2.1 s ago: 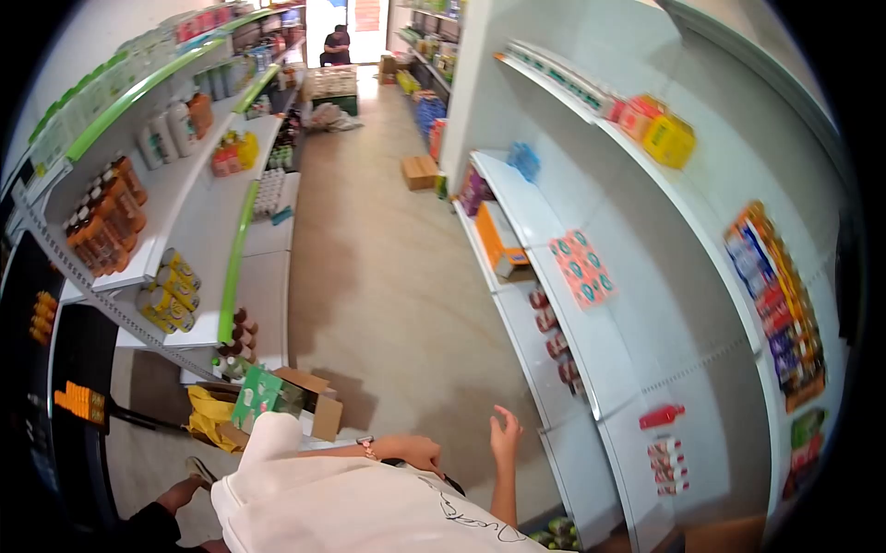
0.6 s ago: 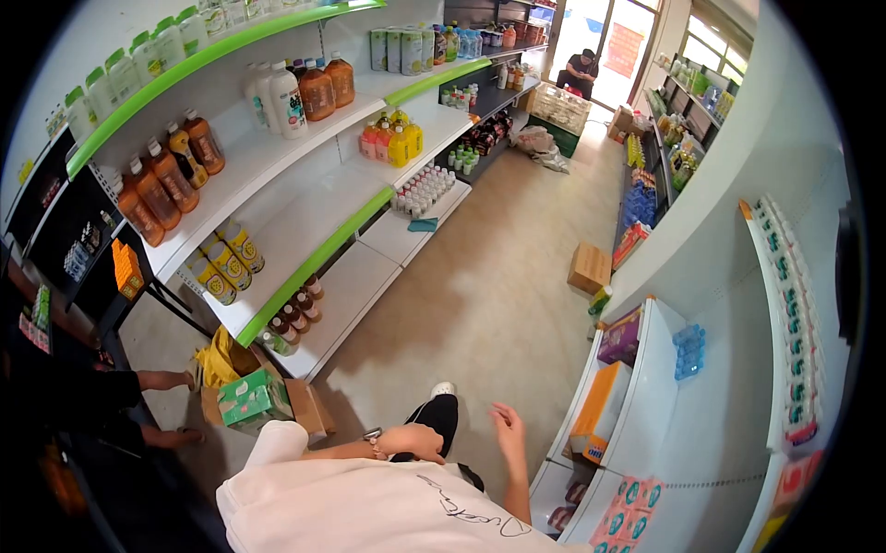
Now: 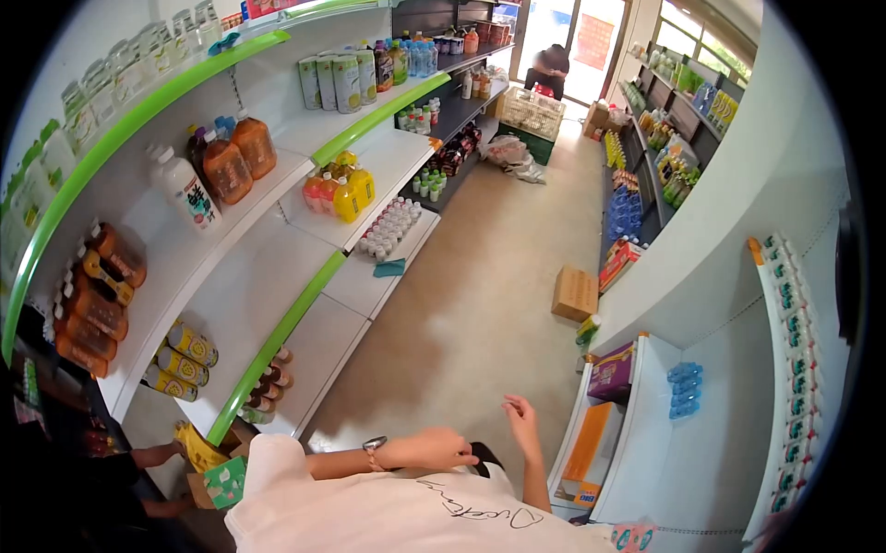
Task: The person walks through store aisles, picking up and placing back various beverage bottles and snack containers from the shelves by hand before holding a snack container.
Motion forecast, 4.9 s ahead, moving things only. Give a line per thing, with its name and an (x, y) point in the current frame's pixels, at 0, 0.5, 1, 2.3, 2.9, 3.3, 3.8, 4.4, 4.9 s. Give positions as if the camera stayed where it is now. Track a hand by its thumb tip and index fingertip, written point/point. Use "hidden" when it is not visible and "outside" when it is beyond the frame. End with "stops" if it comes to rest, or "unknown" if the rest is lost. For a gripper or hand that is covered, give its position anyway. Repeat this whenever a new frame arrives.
large peach juice bottle with pink label: (471, 40) (471, 40) (471, 40) (471, 40) (471, 40) (471, 40) (471, 40) (477, 38) (498, 69)
left hand: (473, 463)/(464, 462) (497, 314)/(495, 315) (505, 211)/(499, 212) (504, 94)/(501, 95) (495, 80)/(490, 82) (491, 55)/(488, 54) (476, 33)/(467, 30) (487, 36)/(479, 32) (507, 59)/(500, 63)
right hand: (506, 406)/(505, 397) (515, 290)/(512, 286) (527, 194)/(519, 188) (518, 92)/(515, 91) (508, 73)/(505, 73) (495, 57)/(492, 58) (474, 32)/(473, 29) (482, 39)/(474, 34) (506, 62)/(495, 61)

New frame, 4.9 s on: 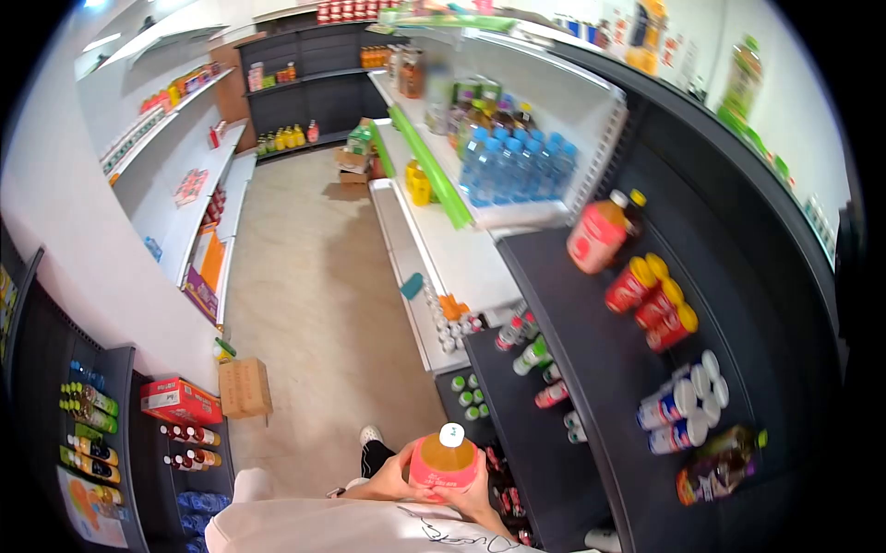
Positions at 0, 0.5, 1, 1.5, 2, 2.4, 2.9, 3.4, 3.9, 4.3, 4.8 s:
large peach juice bottle with pink label: (444, 465) (336, 310) (323, 214) (318, 144) (293, 106) (282, 92) (287, 73) (286, 68) (277, 56) (279, 56) (283, 45)
left hand: (436, 491)/(433, 435) (320, 321)/(313, 283) (315, 213)/(310, 199) (317, 150)/(308, 143) (294, 111)/(288, 108) (284, 100)/(280, 97) (288, 83)/(284, 81) (287, 77)/(284, 77) (278, 68)/(277, 67) (280, 66)/(279, 67) (285, 56)/(284, 57)
right hand: (432, 484)/(463, 444) (320, 305)/(341, 282) (317, 209)/(330, 197) (316, 141)/(323, 136) (292, 111)/(299, 106) (282, 95)/(289, 96) (288, 78)/(292, 80) (288, 74)/(292, 77) (279, 64)/(283, 65) (281, 64)/(286, 66) (286, 55)/(290, 57)

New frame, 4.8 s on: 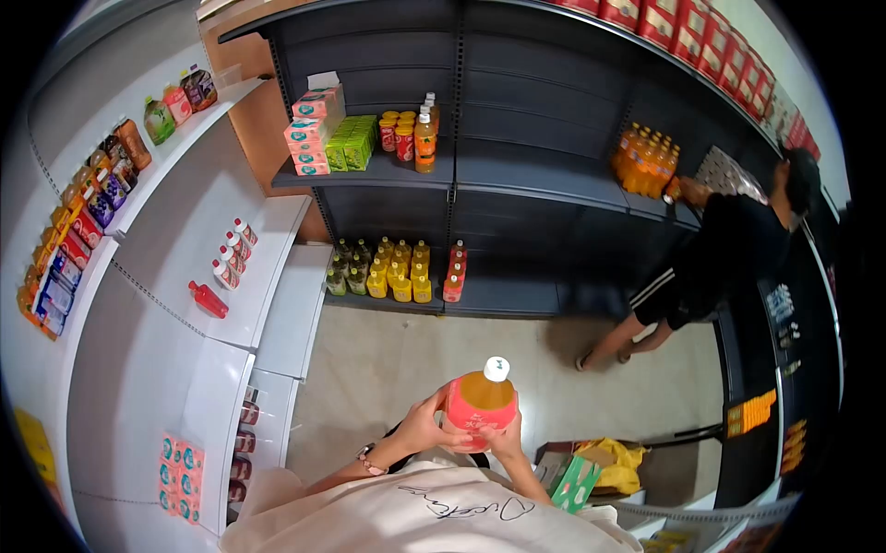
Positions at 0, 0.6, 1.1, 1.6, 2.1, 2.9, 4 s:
large peach juice bottle with pink label: (482, 406) (458, 115) (467, 58) (482, 68) (481, 66) (474, 87) hidden
left hand: (470, 432)/(458, 376) (465, 218)/(461, 191) (472, 139)/(465, 120) (478, 123)/(464, 117) (486, 113)/(469, 112) (430, 341)/(414, 354) (291, 507)/(288, 519)
right hand: (477, 425)/(493, 384) (470, 219)/(489, 204) (475, 139)/(486, 127) (476, 114)/(482, 105) (473, 108)/(483, 99) (387, 199)/(390, 200) (211, 460)/(208, 464)

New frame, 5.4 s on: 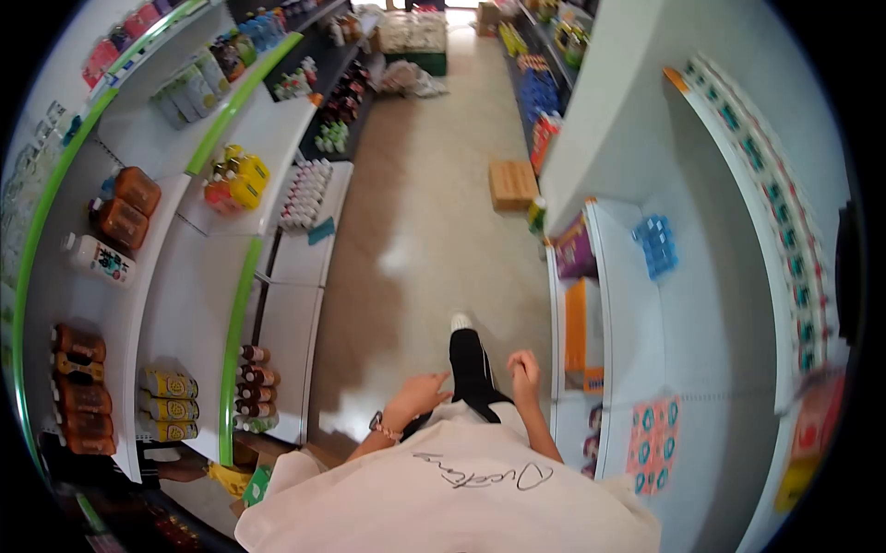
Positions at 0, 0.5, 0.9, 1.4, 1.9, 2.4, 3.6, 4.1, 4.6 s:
large peach juice bottle with pink label: hidden (261, 16) (261, 16) (261, 16) (261, 16) (261, 16) (261, 16) (260, 13) outside
left hand: (452, 393)/(448, 371) (430, 195)/(422, 184) (407, 155)/(400, 156) (382, 58)/(378, 55) (372, 40)/(367, 41) (363, 19)/(358, 21) outside outside outside
right hand: (518, 362)/(511, 366) (493, 167)/(488, 168) (448, 114)/(445, 114) (409, 46)/(405, 45) (400, 24)/(398, 24) (386, 5)/(384, 4) outside outside outside

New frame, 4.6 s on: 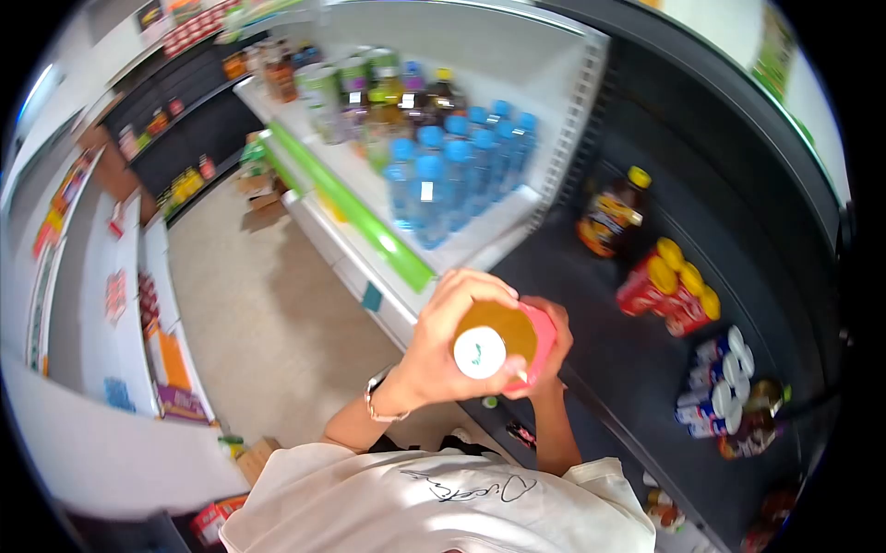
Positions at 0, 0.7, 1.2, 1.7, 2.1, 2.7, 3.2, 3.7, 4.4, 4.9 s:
large peach juice bottle with pink label: (509, 344) (190, 396) (145, 339) (121, 256) (104, 202) (100, 173) (119, 136) (123, 129) (137, 146) (145, 123)
left hand: (516, 362)/(508, 299) (122, 405)/(121, 372) (101, 350)/(77, 337) (72, 266)/(76, 243) (78, 207)/(71, 202) (83, 175)/(77, 169) (102, 137)/(99, 133) (112, 126)/(111, 126) (131, 139)/(133, 140) (139, 118)/(140, 120)
right hand: (480, 376)/(548, 304) (129, 427)/(114, 342) (103, 280)/(90, 297) (97, 243)/(102, 214) (79, 187)/(91, 174) unknown

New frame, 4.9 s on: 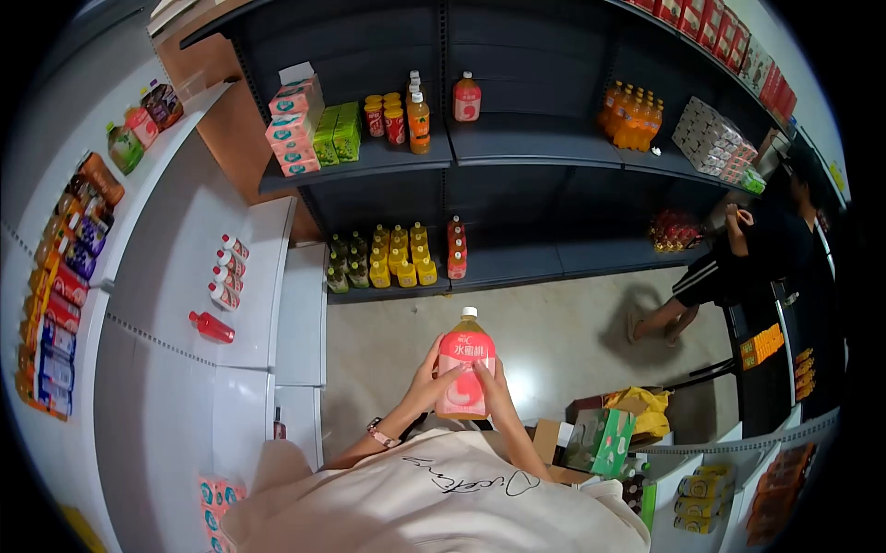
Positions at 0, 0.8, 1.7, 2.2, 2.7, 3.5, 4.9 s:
large peach juice bottle with pink label: (465, 368) (460, 137) (474, 87) (474, 83) (472, 86) hidden hidden
left hand: (460, 367)/(446, 335) (456, 148)/(446, 116) (472, 91)/(459, 75) (472, 86)/(459, 70) (478, 131)/(468, 122) (419, 338)/(402, 363) outside
right hand: (477, 361)/(482, 351) (465, 145)/(478, 121) (477, 93)/(483, 77) (480, 91)/(482, 75) (480, 116)/(484, 102) (346, 299)/(342, 307) outside

